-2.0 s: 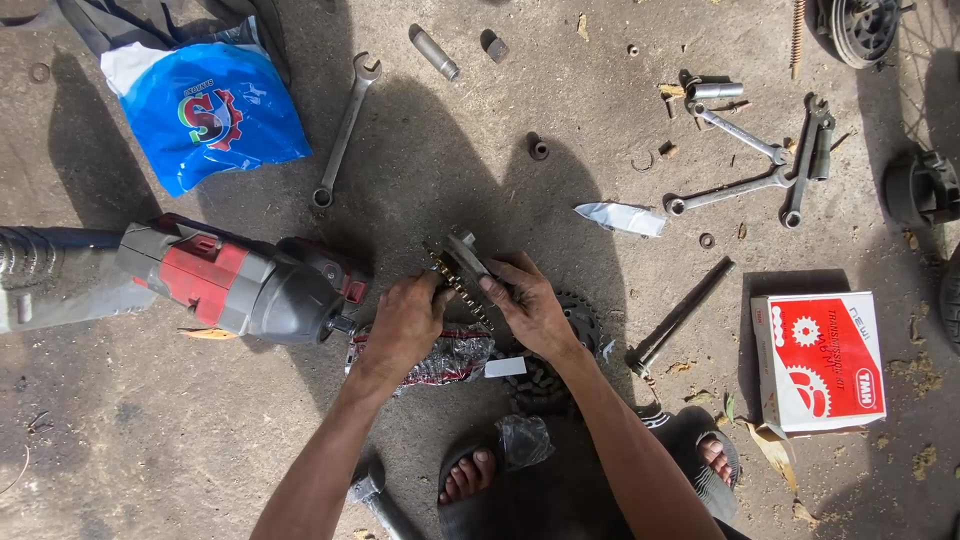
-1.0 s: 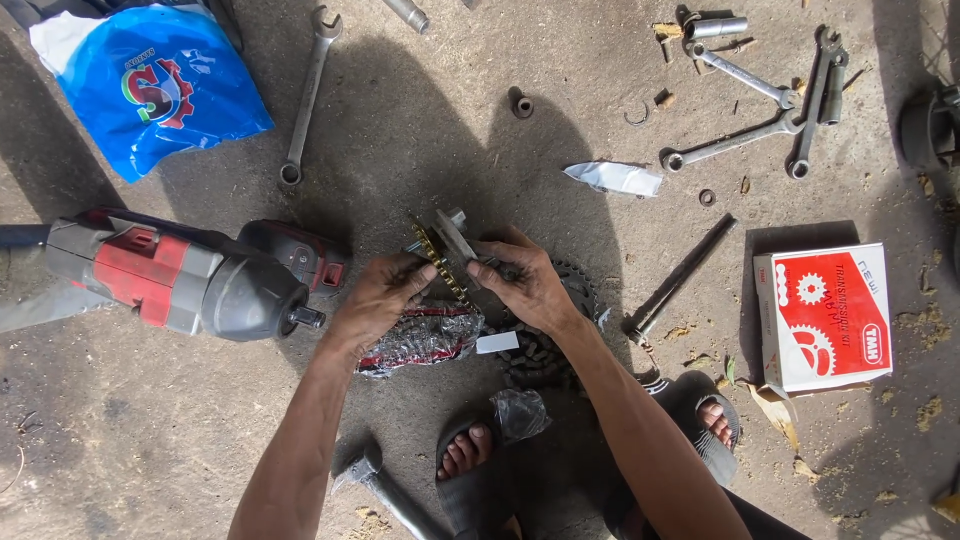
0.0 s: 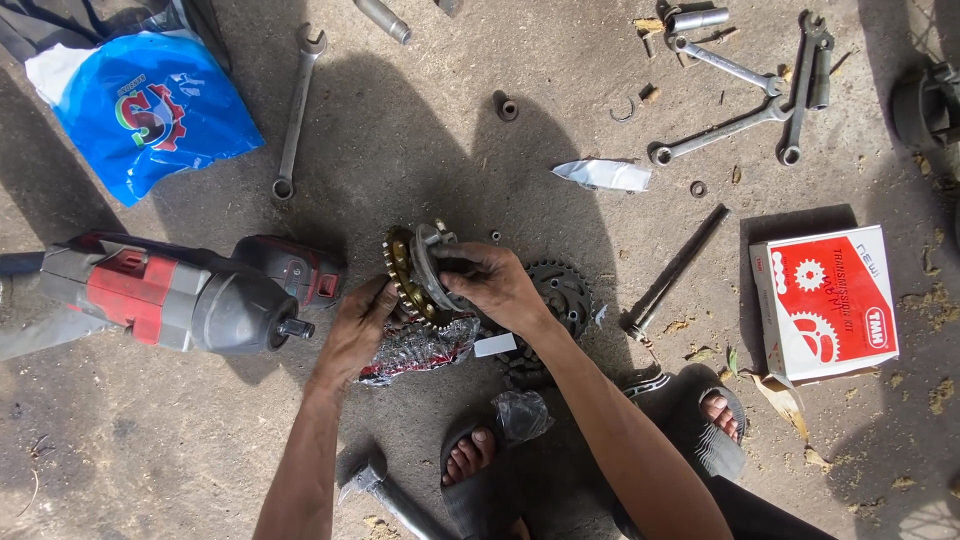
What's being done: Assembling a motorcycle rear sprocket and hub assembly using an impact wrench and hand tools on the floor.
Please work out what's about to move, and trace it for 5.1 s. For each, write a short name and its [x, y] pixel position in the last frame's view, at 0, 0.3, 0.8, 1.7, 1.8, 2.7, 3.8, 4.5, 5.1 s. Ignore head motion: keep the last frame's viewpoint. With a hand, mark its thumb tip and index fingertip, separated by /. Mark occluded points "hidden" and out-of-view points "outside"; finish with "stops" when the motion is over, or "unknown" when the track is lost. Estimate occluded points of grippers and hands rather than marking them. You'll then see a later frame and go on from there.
gold sprocket and hub assembly: [420, 274] [430, 267] [431, 270] [444, 267] [445, 266] [445, 263] [452, 258] [447, 254] [451, 270]
left hand: [395, 284]/[409, 306] [404, 277]/[411, 283] [403, 269]/[414, 283] [423, 268]/[423, 270] [429, 269]/[424, 267] [431, 275]/[431, 270] [440, 287]/[433, 271] [430, 274]/[430, 270] [436, 295]/[441, 286]
right hand: [439, 273]/[433, 249] [448, 271]/[441, 252] [446, 273]/[440, 257] [467, 263]/[460, 249] [468, 263]/[462, 249] [473, 281]/[464, 259] [466, 260]/[461, 259] [466, 254]/[460, 245] [478, 276]/[468, 263]

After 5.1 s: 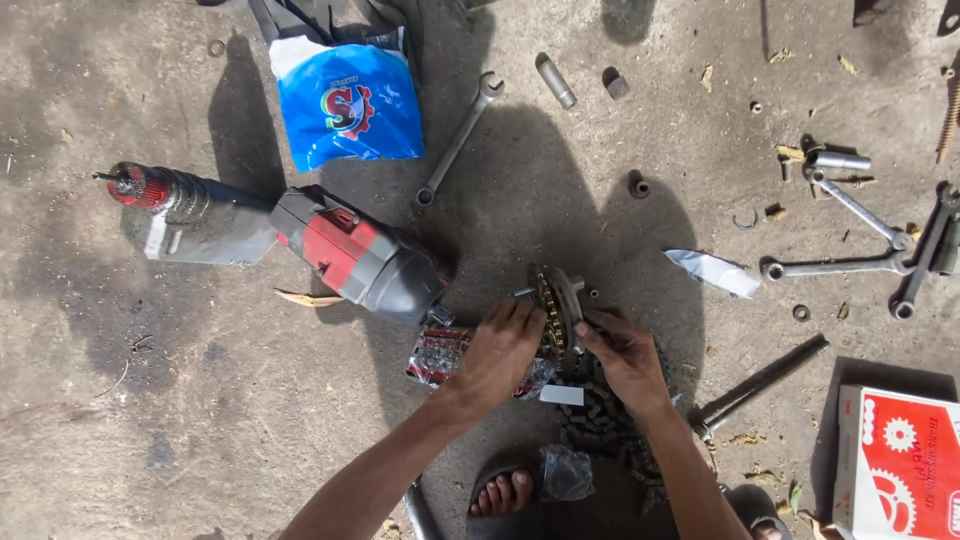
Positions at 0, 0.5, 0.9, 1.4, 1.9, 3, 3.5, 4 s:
gold sprocket and hub assembly: [555, 310] [560, 309] [528, 310] [524, 322] [517, 325] [551, 302] [569, 313] [575, 312]
left hand: [533, 329]/[539, 322] [541, 331]/[540, 329] [507, 337]/[510, 336] [485, 327]/[486, 344] [483, 288]/[483, 298] [557, 321]/[532, 294] [530, 324]/[539, 311] [566, 294]/[562, 287]
right hand: [582, 324]/[572, 309] [582, 329]/[575, 311] [543, 333]/[543, 313] [596, 295]/[602, 290] [593, 295]/[596, 285] [569, 309]/[573, 296] [589, 323]/[591, 311] [595, 316]/[597, 310]

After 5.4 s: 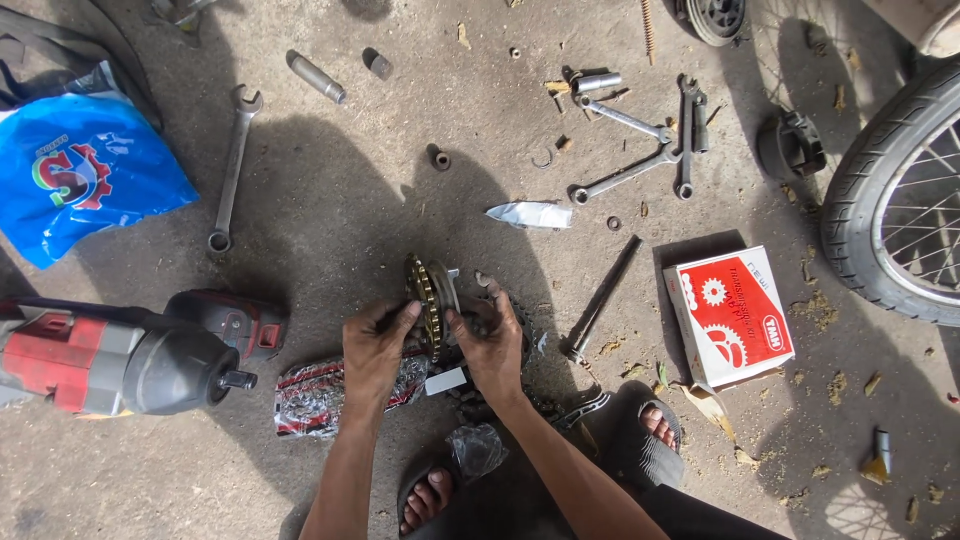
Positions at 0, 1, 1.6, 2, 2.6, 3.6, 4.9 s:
left hand: [421, 305]/[418, 305] [419, 298]/[407, 288] [413, 299]/[411, 297] [425, 329]/[420, 313] [399, 322]/[392, 310] [435, 318]/[427, 313] [431, 269]/[400, 233]
right hand: [448, 311]/[478, 278] [449, 312]/[479, 272] [440, 305]/[469, 274] [444, 305]/[471, 268] [436, 307]/[445, 268] [445, 297]/[446, 278] [866, 418]/[881, 412]

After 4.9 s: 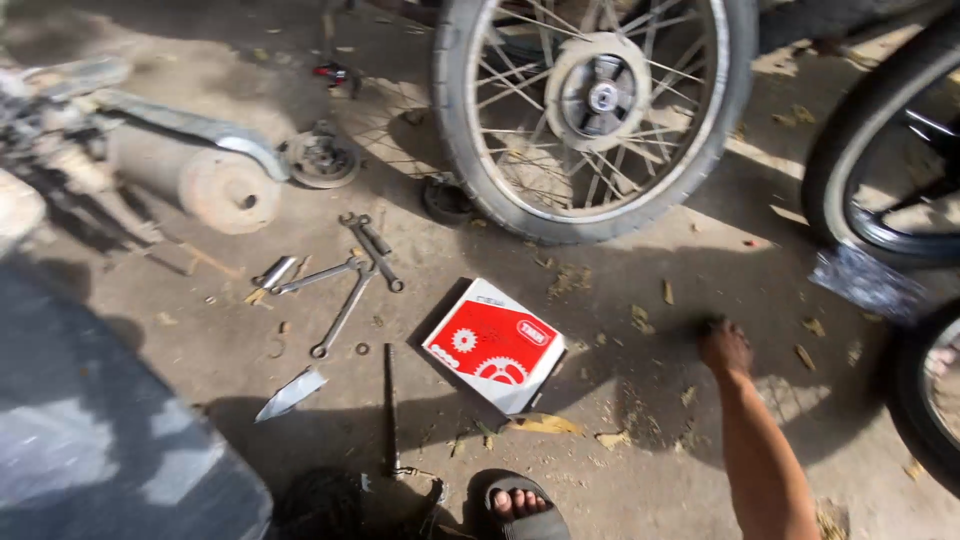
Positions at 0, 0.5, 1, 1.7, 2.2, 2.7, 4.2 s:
gold sprocket and hub assembly: hidden [253, 533] outside outside outside outside outside
long steel socket: hidden [441, 484] [206, 538] outside outside outside outside
left hand: [236, 506]/[209, 492] [267, 531]/[239, 524] outside outside outside outside outside
right hand: [709, 338]/[722, 322] [439, 486]/[428, 481] outside/[198, 535] outside/[214, 508] outside/[208, 513] outside/[206, 516] outside/[256, 532]

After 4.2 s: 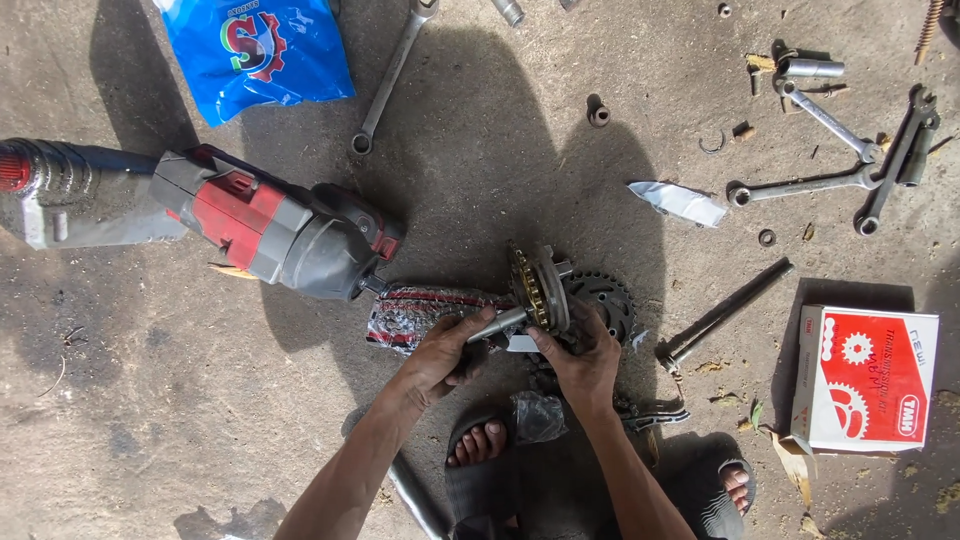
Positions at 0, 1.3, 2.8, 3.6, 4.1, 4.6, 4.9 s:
left hand: [488, 309]/[498, 335] [507, 341]/[511, 333] [501, 313]/[506, 332] [507, 321]/[512, 321] [514, 326]/[513, 327] [514, 324]/[518, 306] [511, 329]/[517, 315]

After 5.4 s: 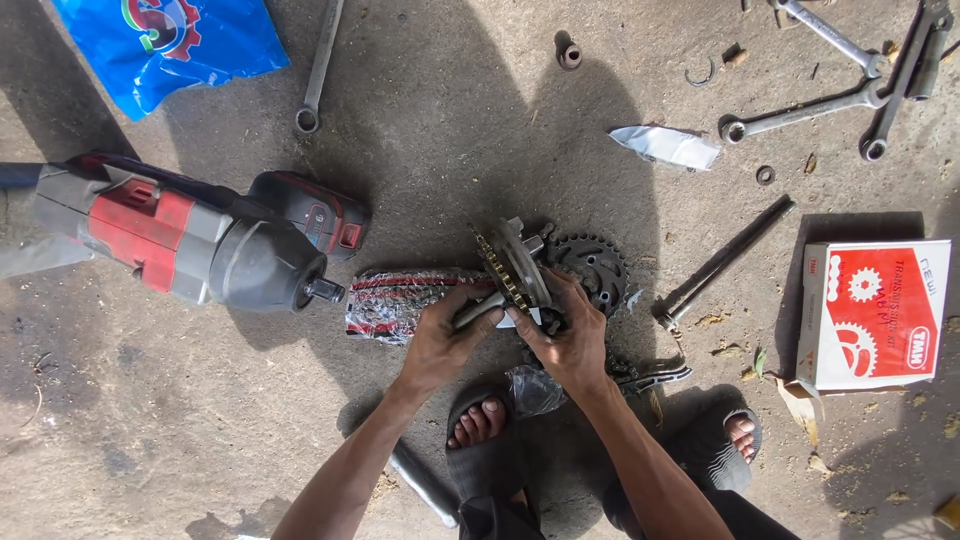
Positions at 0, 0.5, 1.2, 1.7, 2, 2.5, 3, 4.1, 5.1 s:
left hand: [499, 315]/[498, 298] [509, 312]/[508, 310] [494, 323]/[494, 302] [479, 301]/[486, 300] [477, 302]/[482, 312] [489, 324]/[488, 316] [492, 318]/[488, 311] [500, 308]/[494, 299] [487, 331]/[487, 309]
right hand: [510, 307]/[537, 272] [520, 305]/[541, 273] [514, 310]/[535, 274] [512, 313]/[537, 273] [508, 319]/[535, 280] [508, 323]/[534, 282] [518, 327]/[540, 279] [512, 330]/[535, 278] [512, 309]/[543, 269]

